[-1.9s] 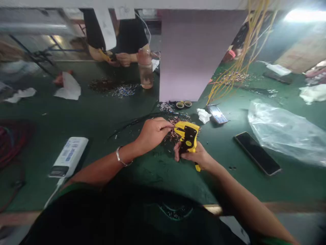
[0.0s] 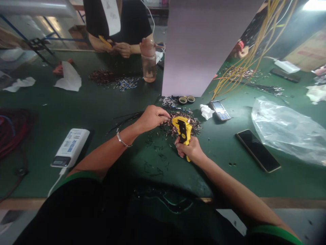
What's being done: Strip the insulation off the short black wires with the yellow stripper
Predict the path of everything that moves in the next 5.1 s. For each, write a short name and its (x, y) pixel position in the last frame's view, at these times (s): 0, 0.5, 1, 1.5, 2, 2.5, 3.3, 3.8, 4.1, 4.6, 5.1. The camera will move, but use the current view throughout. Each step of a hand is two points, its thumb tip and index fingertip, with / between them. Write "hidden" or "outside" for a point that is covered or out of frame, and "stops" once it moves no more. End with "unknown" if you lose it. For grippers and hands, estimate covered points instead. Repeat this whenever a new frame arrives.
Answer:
yellow wire stripper: (183, 130) (193, 129) (206, 124) (206, 124) (202, 126) (195, 127) (195, 123) (194, 126) (195, 126) stops
small bunch of short black wires: (170, 119) (169, 117) hidden hidden hidden hidden hidden hidden hidden (180, 129) (181, 128)
left hand: (168, 119)/(171, 121) (167, 119)/(171, 121) (174, 130)/(177, 133) (177, 135)/(178, 139) (173, 123)/(176, 125) (169, 120)/(172, 122) (167, 118)/(170, 122) (172, 124)/(173, 129) (174, 127)/(175, 131) (177, 130)/(178, 135) (178, 129)/(178, 132)
right hand: (176, 146)/(178, 144) (181, 145)/(183, 143) (187, 137)/(188, 134) (189, 139)/(190, 136) (187, 140)/(188, 135) (183, 146)/(181, 132) (185, 138)/(183, 129) (183, 143)/(181, 136) (184, 143)/(181, 134) stops

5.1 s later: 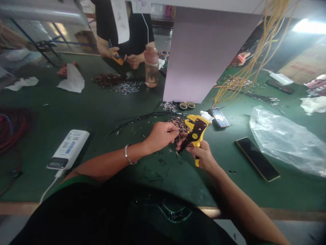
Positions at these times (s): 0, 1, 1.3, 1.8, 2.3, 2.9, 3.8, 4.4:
right hand: (185, 148)/(180, 136) (187, 148)/(182, 136) (188, 149)/(183, 135) (187, 150)/(182, 136) (187, 151)/(181, 137) (187, 151)/(181, 136) (187, 152)/(179, 137) (184, 152)/(180, 147)

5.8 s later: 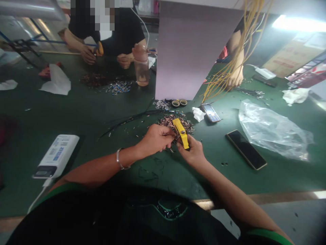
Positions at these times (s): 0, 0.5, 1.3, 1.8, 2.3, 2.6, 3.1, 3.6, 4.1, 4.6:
yellow wire stripper: (181, 134) (179, 134) (183, 132) (181, 134) (183, 135) (183, 136) (179, 138) (177, 137) (188, 130) (191, 128)
small bunch of short black wires: hidden hidden (173, 132) (167, 123) (168, 123) (168, 124) (167, 125) (164, 125) (169, 126) (173, 127)
left hand: (173, 138)/(176, 140) (172, 138)/(172, 143) (170, 132)/(172, 135) (163, 123)/(167, 124) (164, 125)/(168, 127) (164, 126)/(169, 127) (166, 126)/(166, 127) (165, 126)/(165, 127) (165, 127)/(169, 128) (168, 128)/(172, 129)
right hand: (179, 144)/(181, 145) (179, 145)/(181, 144) (177, 143)/(181, 144) (177, 152)/(174, 144) (176, 152)/(173, 147) (175, 153)/(174, 150) (172, 153)/(174, 151) (171, 152)/(175, 151) (177, 147)/(177, 143) (179, 145)/(178, 139)

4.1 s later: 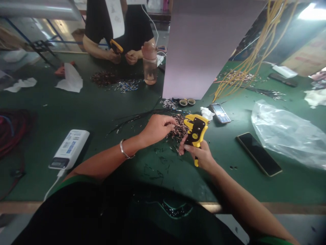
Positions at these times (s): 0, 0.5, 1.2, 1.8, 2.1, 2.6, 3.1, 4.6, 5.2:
yellow wire stripper: (197, 130) (200, 128) (195, 130) (193, 132) (190, 134) (185, 136) (184, 136) (192, 133) (193, 134)
left hand: (172, 125)/(177, 127) (175, 127)/(180, 128) (177, 132)/(180, 135) (181, 135)/(180, 136) (180, 137)/(181, 138) (184, 136)/(180, 139) (181, 138)/(180, 139) (180, 134)/(180, 137) (181, 137)/(182, 141)
right hand: (184, 146)/(184, 142) (186, 145)/(185, 138) (183, 147)/(183, 141) (182, 147)/(182, 143) (182, 147)/(183, 144) (185, 148)/(185, 142) (186, 148)/(186, 145) (182, 147)/(183, 146) (181, 146)/(183, 149)

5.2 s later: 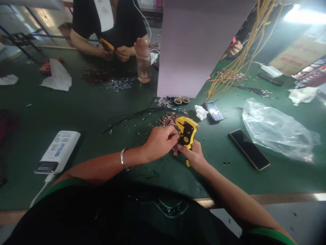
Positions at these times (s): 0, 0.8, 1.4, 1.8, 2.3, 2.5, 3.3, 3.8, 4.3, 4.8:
yellow wire stripper: (187, 133) (191, 130) (186, 134) (186, 136) (186, 135) (185, 136) (182, 136) (191, 130) (200, 127) (200, 127)
small bunch of short black wires: hidden (174, 122) (171, 122) (171, 123) (172, 123) (171, 123) (171, 122) (172, 123) (182, 140) (181, 142)
left hand: (175, 136)/(176, 139) (172, 123)/(171, 125) (170, 123)/(172, 124) (171, 124)/(172, 125) (171, 125)/(172, 125) (172, 124)/(172, 125) (171, 123)/(171, 124) (172, 123)/(172, 124) (181, 139)/(184, 143) (180, 142)/(180, 144)
right hand: (176, 145)/(178, 147) (178, 145)/(179, 140) (176, 150)/(175, 147) (176, 152)/(175, 149) (176, 152)/(175, 150) (175, 152)/(175, 150) (172, 151)/(175, 149) (179, 146)/(180, 143) (184, 142)/(185, 136) (183, 143)/(184, 141)

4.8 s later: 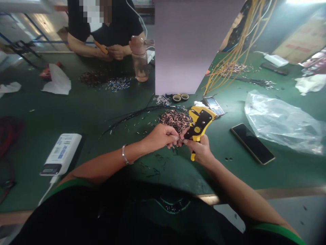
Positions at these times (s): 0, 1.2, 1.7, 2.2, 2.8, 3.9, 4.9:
yellow wire stripper: (200, 123) (192, 126) (189, 128) (190, 129) (189, 131) (188, 131) (189, 125)
small bunch of short black wires: (181, 140) (177, 129) (179, 132) (180, 134) (180, 135) (180, 136) (175, 131)
left hand: (180, 139)/(180, 141) (177, 129)/(175, 129) (178, 133)/(177, 133) (179, 134)/(178, 136) (179, 135)/(177, 136) (179, 136)/(177, 138) (177, 131)/(175, 132)
right hand: (183, 141)/(184, 139) (180, 145)/(179, 137) (177, 146)/(177, 144) (179, 146)/(178, 144) (178, 146)/(180, 144) (177, 145)/(180, 146) (179, 140)/(181, 138)

